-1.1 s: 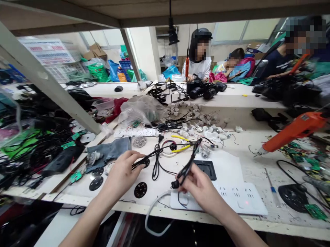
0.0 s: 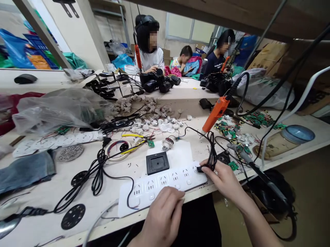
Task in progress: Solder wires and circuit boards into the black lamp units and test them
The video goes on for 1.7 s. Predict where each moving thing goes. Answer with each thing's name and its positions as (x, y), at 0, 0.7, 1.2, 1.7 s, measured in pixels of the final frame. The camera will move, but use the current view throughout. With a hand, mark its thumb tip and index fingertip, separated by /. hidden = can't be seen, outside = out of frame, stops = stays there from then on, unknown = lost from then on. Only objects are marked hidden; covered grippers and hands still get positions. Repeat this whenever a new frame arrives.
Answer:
black bundled power cord: (212, 151) (200, 158) (197, 157) (197, 157)
left hand: (179, 200)/(187, 197) (187, 188)/(190, 170) (188, 186)/(189, 168) (188, 186)/(188, 172)
right hand: (204, 166)/(201, 166) (201, 170)/(196, 174) stops

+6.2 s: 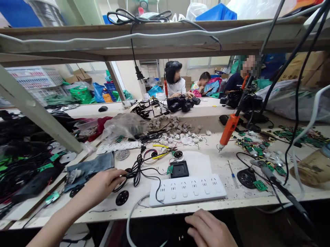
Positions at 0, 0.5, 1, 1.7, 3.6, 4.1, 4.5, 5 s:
black bundled power cord: (122, 181) (134, 195) (127, 200) stops
small green circuit board with wires: (170, 169) (170, 169) (172, 167) (167, 169) (177, 166) hidden hidden hidden
small motor with round black disc: (178, 155) (178, 155) (178, 155) (178, 154) (192, 161) stops
grey and black soldering iron: (278, 184) (278, 184) (278, 184) (278, 184) (278, 184) (250, 181) (228, 179) (199, 177)
left hand: (127, 175)/(128, 176) (149, 169)/(149, 168) (178, 173)/(171, 164) (172, 180)/(170, 172) (182, 161)/(185, 161) (183, 162)/(187, 163) (182, 163)/(184, 166) (181, 164)/(183, 167)

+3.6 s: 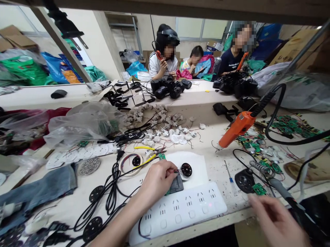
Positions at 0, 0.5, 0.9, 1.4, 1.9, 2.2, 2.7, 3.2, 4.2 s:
grey and black soldering iron: (287, 197) (260, 201) (236, 205) (200, 211) (197, 208) (196, 208) (198, 209) (201, 213) (202, 213)
left hand: (173, 173)/(176, 171) (175, 175)/(180, 176) (174, 176)/(175, 180) (172, 177)/(174, 180) (172, 176)/(174, 182) (172, 176)/(175, 182) stops

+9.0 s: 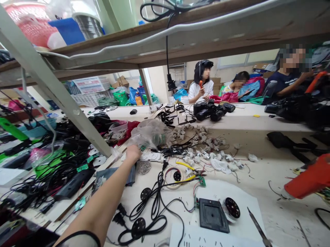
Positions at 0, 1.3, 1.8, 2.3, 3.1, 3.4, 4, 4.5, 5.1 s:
small green circuit board with wires: (197, 203) (197, 203) (197, 203) (197, 203) (197, 203) (197, 203) (197, 203) (190, 210) (194, 202)
grey and black soldering iron: hidden hidden outside (256, 241) (220, 222) (220, 222) (219, 225) (220, 227) (216, 222)
white LED plate: hidden hidden (254, 245) (233, 229) (208, 211) (209, 211) (206, 209) (207, 209) (205, 206)

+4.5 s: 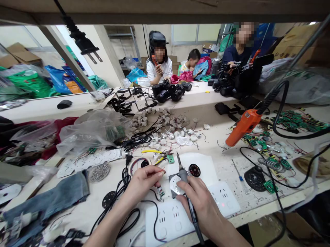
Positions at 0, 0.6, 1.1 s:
small green circuit board with wires: (161, 193) (163, 185) (159, 205)
left hand: (165, 174)/(164, 175) (163, 173)/(161, 176) (170, 186)/(167, 190)

